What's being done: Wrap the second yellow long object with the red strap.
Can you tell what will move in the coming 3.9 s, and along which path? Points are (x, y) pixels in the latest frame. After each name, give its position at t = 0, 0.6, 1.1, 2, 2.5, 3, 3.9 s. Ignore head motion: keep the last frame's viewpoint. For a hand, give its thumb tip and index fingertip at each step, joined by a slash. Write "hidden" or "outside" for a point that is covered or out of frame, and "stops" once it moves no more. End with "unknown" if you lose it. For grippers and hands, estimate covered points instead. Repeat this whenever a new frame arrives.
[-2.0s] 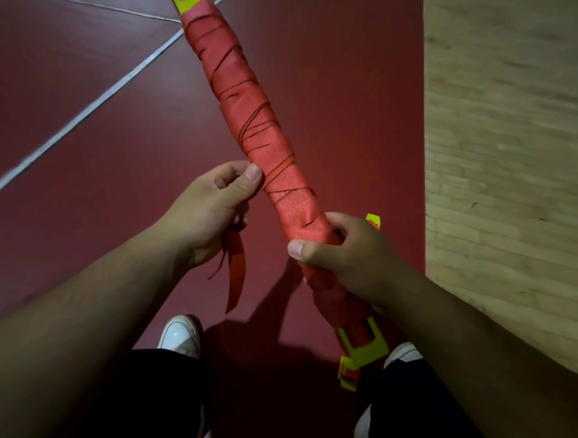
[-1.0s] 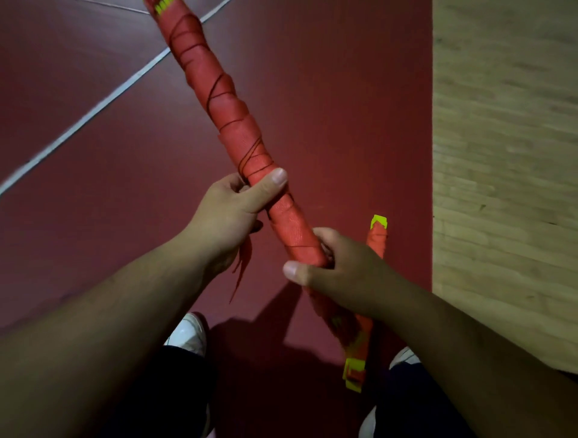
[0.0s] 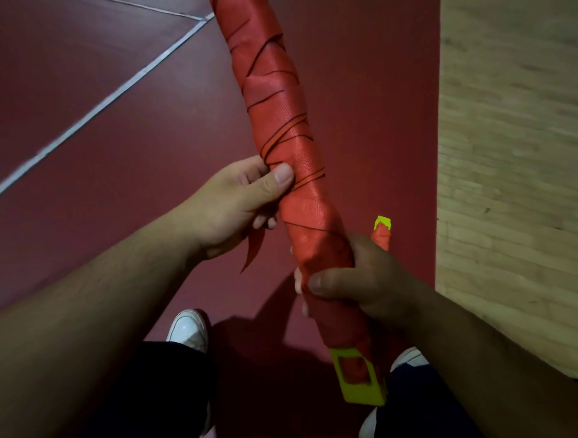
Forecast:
yellow slat bundle wrapped in red strap: (291, 163) (279, 169) (283, 154) (301, 142) (291, 149) (292, 147) (259, 162)
left hand: (288, 168)/(294, 186) (288, 166)/(276, 194) (278, 164)/(278, 190) (276, 166)/(271, 183) (278, 167)/(277, 191) (287, 157)/(303, 165) (284, 176)/(291, 178)
right hand: (311, 288)/(298, 266) (295, 262)/(316, 232) (305, 252)/(319, 224) (325, 238)/(325, 227) (334, 248)/(313, 241) (352, 222)/(299, 244) (277, 271)/(287, 256)

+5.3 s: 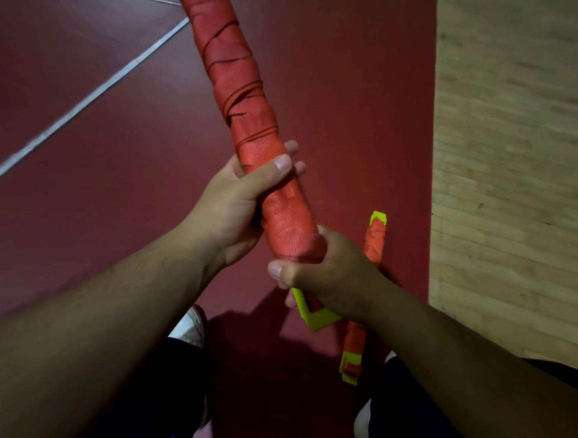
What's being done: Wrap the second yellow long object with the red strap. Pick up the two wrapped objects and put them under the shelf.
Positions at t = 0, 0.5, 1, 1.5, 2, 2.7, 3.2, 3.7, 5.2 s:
yellow slat bundle wrapped in red strap: (253, 126) (239, 134) (285, 172) (296, 214) (290, 239) (286, 243) (282, 242) (288, 188) (314, 168)
yellow slat bundle wrapped in orange-red strap: (363, 294) (363, 294) (363, 294) (363, 294) (365, 289) (360, 286) (357, 283) (367, 239) (371, 192)
left hand: (291, 162)/(289, 147) (272, 178)/(258, 170) (306, 215)/(287, 201) (310, 244)/(298, 234) (298, 267)/(288, 253) (295, 268)/(285, 255) (291, 266)/(282, 253) (304, 217)/(290, 212) (330, 192)/(318, 193)
right hand: (271, 269)/(284, 249) (317, 274)/(321, 264) (372, 246)/(375, 253) (365, 284)/(371, 303) (351, 299)/(379, 303) (339, 292)/(356, 304) (339, 288)/(349, 286) (345, 245)/(350, 245) (361, 198)/(357, 206)

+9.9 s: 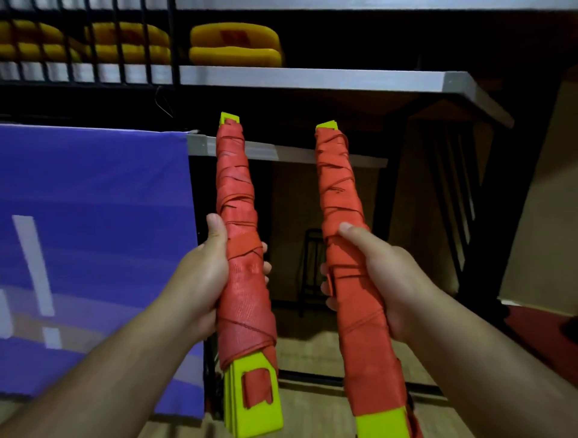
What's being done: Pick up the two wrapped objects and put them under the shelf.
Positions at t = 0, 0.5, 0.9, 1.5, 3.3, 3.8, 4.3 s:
yellow slat bundle wrapped in red strap: (240, 230) (266, 198) (278, 171) (302, 161) (279, 140) (272, 142) (274, 142)
yellow slat bundle wrapped in orange-red strap: (348, 253) (335, 203) (323, 180) (318, 168) (291, 142) stops
left hand: (217, 211)/(268, 249) (267, 188)/(277, 207) (276, 161)/(285, 179) (298, 157)/(303, 167) (274, 136)/(276, 139) (267, 137)/(267, 140) (272, 128)/(270, 131)
right hand: (339, 223)/(324, 249) (328, 187)/(322, 199) (314, 171)/(314, 181) (314, 161)/(312, 166) (283, 139)/(284, 142) unknown

